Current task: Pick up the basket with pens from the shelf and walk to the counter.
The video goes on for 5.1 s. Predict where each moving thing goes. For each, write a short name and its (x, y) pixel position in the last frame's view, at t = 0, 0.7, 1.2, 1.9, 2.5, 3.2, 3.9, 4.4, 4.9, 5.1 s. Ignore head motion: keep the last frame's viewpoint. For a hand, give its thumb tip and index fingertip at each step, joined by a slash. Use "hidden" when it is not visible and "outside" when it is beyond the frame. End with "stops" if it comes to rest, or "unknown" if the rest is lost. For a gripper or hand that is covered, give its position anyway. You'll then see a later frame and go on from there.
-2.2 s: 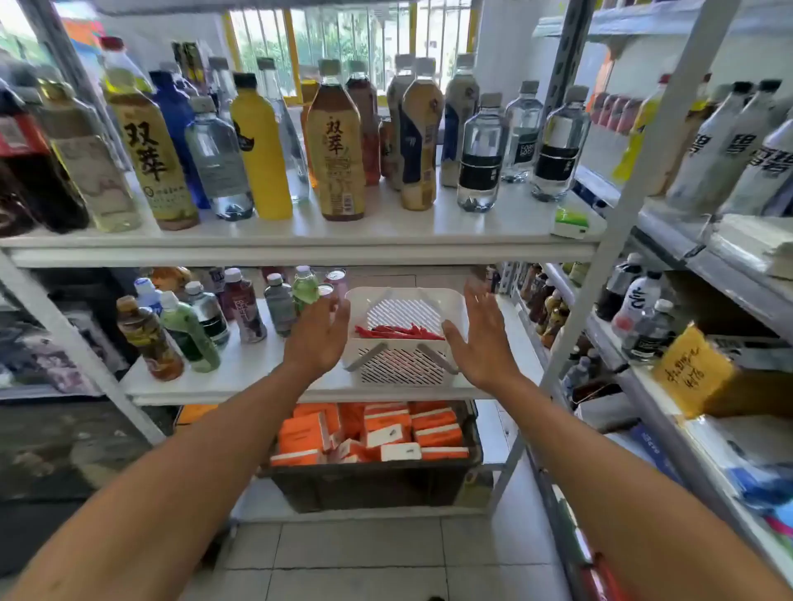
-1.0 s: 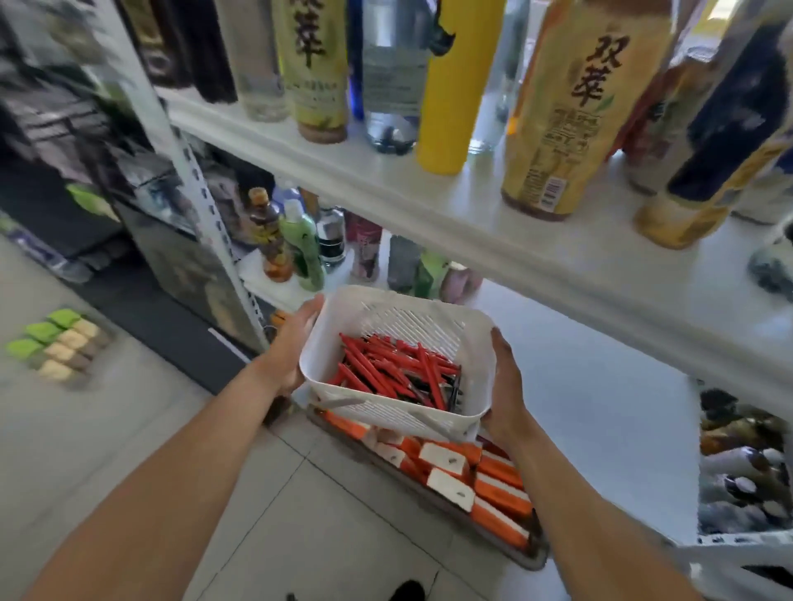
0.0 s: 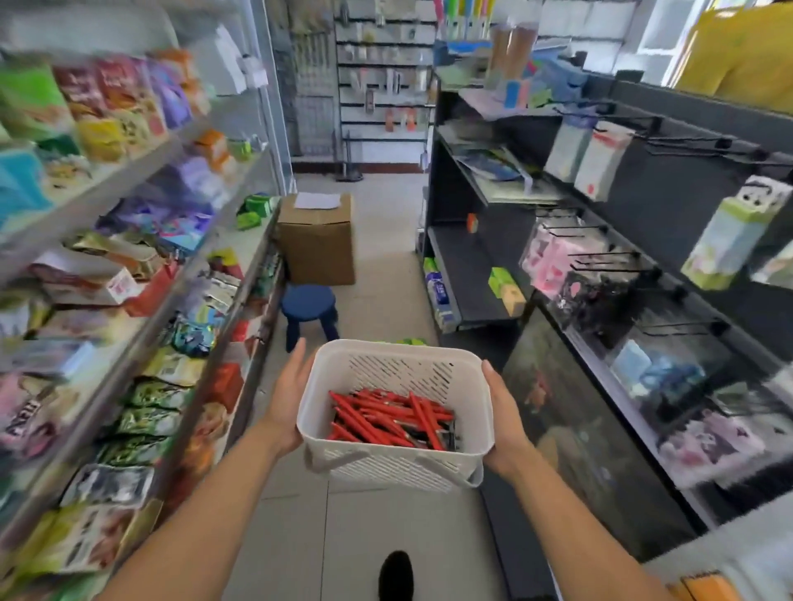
white plastic basket of pens: (395, 415) (368, 254) (360, 200) (369, 153) (376, 135) (386, 121) (401, 113) (410, 102) (436, 102) (447, 99)
left hand: (307, 342)/(349, 349) (310, 212)/(335, 218) (318, 164)/(334, 170) (342, 124)/(356, 132) (355, 112)/(364, 117) (367, 102)/(376, 107) (385, 93)/(393, 99) (399, 84)/(405, 91) (430, 84)/(434, 90) (443, 82)/(447, 86)
right hand: (476, 360)/(441, 367) (414, 213)/(393, 225) (395, 168)/(379, 182) (397, 133)/(385, 135) (400, 116)/(389, 122) (405, 105)/(397, 106) (420, 94)/(416, 106) (427, 87)/(423, 97) (453, 90)/(450, 98) (464, 88)/(461, 95)

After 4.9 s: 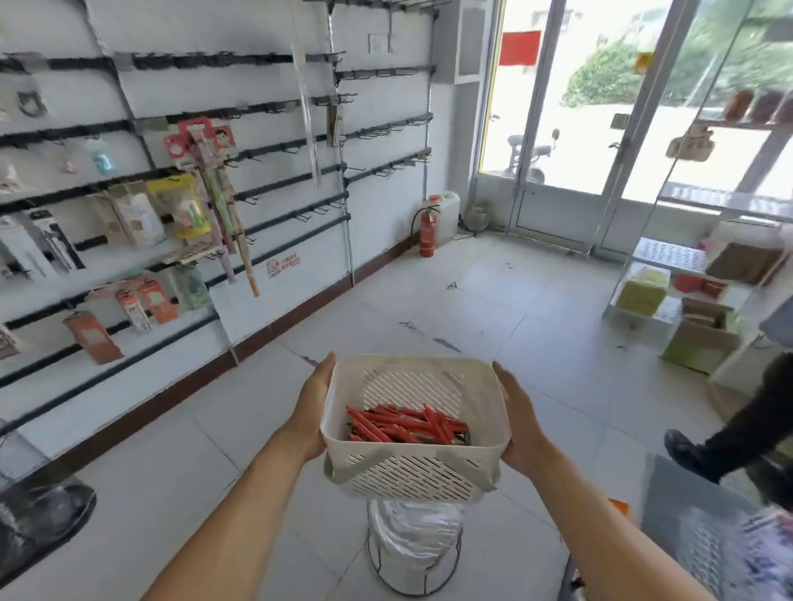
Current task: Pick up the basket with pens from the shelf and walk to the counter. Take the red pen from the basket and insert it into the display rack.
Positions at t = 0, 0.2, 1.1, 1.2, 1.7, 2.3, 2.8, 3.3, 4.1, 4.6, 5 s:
white plastic basket of pens: (415, 424) (432, 376) (523, 307) (541, 317) (634, 407) (665, 491) (588, 542) (536, 527) (523, 575) (509, 575) (508, 578)
left hand: (336, 356)/(371, 372) (367, 308)/(399, 323) (516, 239)/(529, 263) (540, 246)/(554, 271) (665, 321)/(679, 366) (742, 424)/(732, 462) (641, 496)/(627, 509) (571, 480)/(575, 504) (565, 545)/(543, 555) (551, 545)/(538, 549) (552, 537)/(540, 545)
right hand: (491, 361)/(457, 375) (505, 321)/(471, 332) (597, 302)/(568, 299) (619, 319)/(587, 311) (753, 441)/(708, 419) (725, 570)/(706, 541) outside/(618, 600) (543, 558)/(553, 561) (533, 599)/outside (509, 597)/outside (498, 551)/(499, 545)

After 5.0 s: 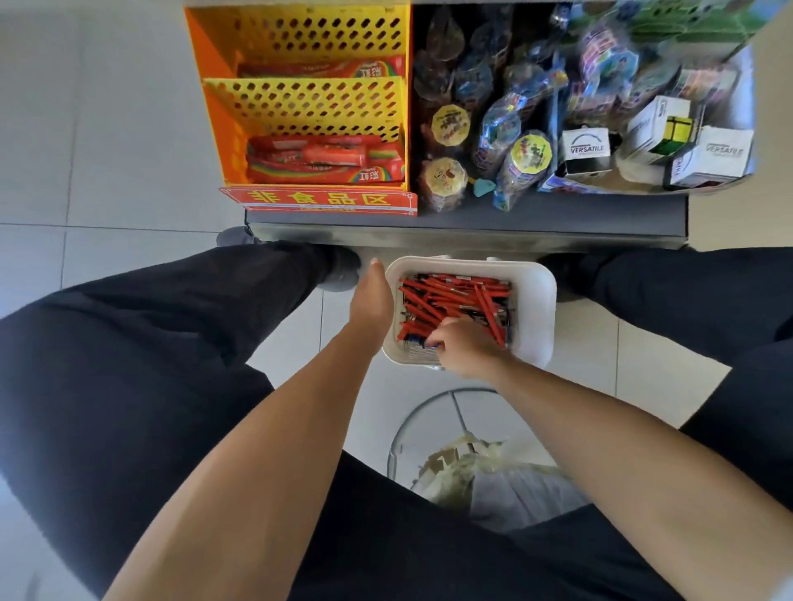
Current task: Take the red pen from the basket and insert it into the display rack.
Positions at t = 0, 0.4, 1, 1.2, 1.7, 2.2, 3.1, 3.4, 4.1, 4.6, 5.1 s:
bunch of red pens: hidden hidden (414, 277) (378, 282) (375, 296) (382, 298) (383, 304) (364, 301) (374, 314) (394, 309) (365, 320)
left hand: (374, 262)/(399, 279) (365, 277)/(393, 279) (429, 269)/(444, 276) (386, 274)/(401, 276) (388, 268)/(402, 294) (400, 278)/(406, 298) (380, 258)/(400, 284) (373, 264)/(390, 285) (400, 269)/(401, 291) (420, 262)/(424, 287) (376, 273)/(383, 303)
right hand: (441, 346)/(425, 345) (432, 336)/(428, 329) (420, 294)/(432, 280) (455, 331)/(449, 317) (483, 348)/(464, 334) (473, 345)/(469, 342) (443, 323)/(445, 312) (445, 342)/(425, 333) (458, 327)/(457, 321) (413, 320)/(433, 300) (445, 334)/(424, 332)

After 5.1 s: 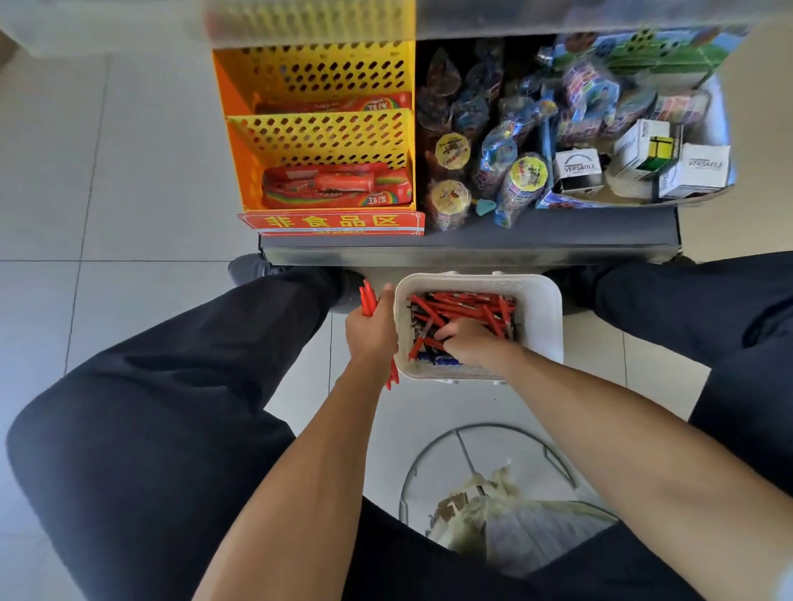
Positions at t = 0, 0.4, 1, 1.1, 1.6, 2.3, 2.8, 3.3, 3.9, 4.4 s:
bunch of red pens: (379, 333) (379, 335) (417, 331) (420, 331) (411, 334) (384, 341) (391, 339) (419, 327) (400, 339) (387, 337)
left hand: (388, 288)/(396, 316) (388, 287)/(392, 319) (449, 299)/(439, 309) (444, 296)/(441, 308) (418, 293)/(423, 309) (396, 309)/(400, 322) (416, 300)/(406, 318) (441, 296)/(434, 305) (405, 308)/(410, 312) (393, 310)/(397, 314)
right hand: (456, 347)/(435, 346) (431, 350)/(437, 336) (436, 368)/(440, 343) (432, 367)/(441, 344) (472, 354)/(469, 355) (470, 333)/(459, 330) (472, 368)/(465, 347) (454, 376)/(454, 351) (485, 347)/(466, 341) (471, 351)/(467, 326)

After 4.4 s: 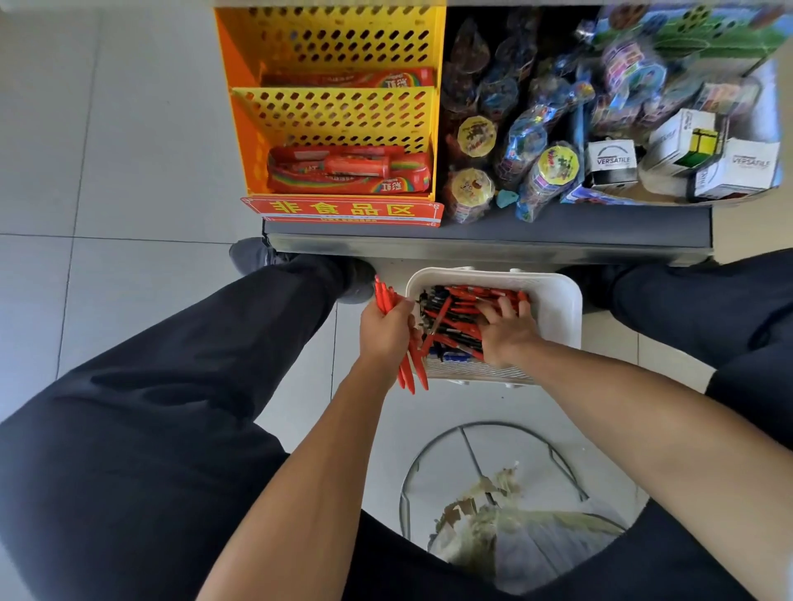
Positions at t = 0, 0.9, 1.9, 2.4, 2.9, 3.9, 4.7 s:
bunch of red pens: (398, 336) (434, 336) (394, 344) (413, 348) (428, 344) (405, 347) (420, 342)
left hand: (404, 307)/(410, 312) (469, 296)/(455, 314) (411, 313)/(407, 321) (451, 310)/(434, 324) (451, 306)/(443, 320) (423, 316)/(424, 325) (437, 312)/(438, 322)
right hand: (482, 350)/(478, 323) (446, 355)/(457, 309) (480, 358)/(466, 319) (487, 360)/(489, 333) (482, 344)/(479, 343) (482, 339)/(486, 319) (500, 313)/(493, 310)

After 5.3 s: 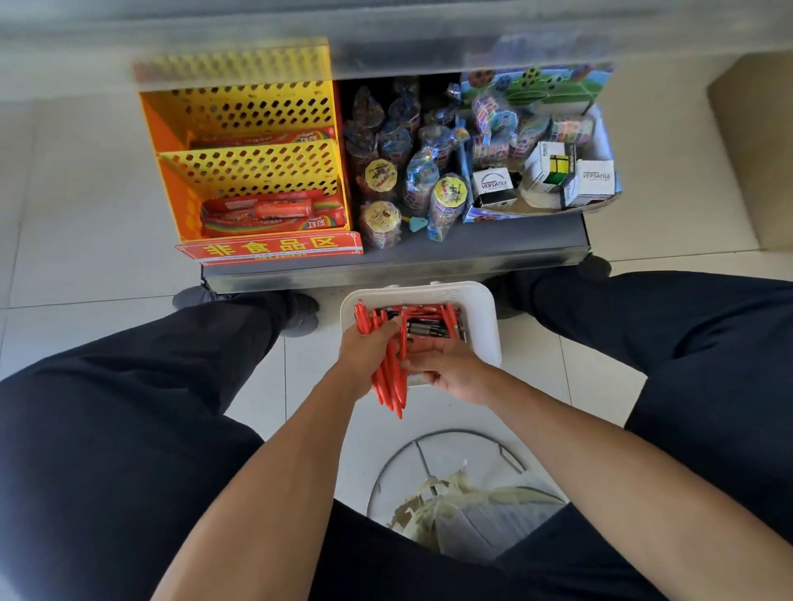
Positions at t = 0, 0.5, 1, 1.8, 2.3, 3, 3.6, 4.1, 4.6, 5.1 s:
bunch of red pens: (383, 358) (370, 363) (346, 365) (349, 362) (349, 360) (350, 352) (380, 334) (379, 298) (358, 251) (333, 174)
left hand: (402, 324)/(400, 328) (385, 336)/(383, 340) (360, 337)/(360, 342) (366, 334)/(365, 337) (364, 335)/(363, 338) (364, 325)/(363, 326) (427, 297)/(412, 290) (380, 247)/(378, 256) (380, 189)/(367, 185) (354, 76)/(348, 113)
right hand: (399, 370)/(400, 357) (411, 323)/(406, 326) (428, 351)/(426, 308) (434, 351)/(432, 338) (448, 328)/(452, 320) (439, 300)/(439, 320) (396, 360)/(389, 246) (391, 305)/(391, 255) (373, 332)/(392, 322) (350, 213)/(348, 181)

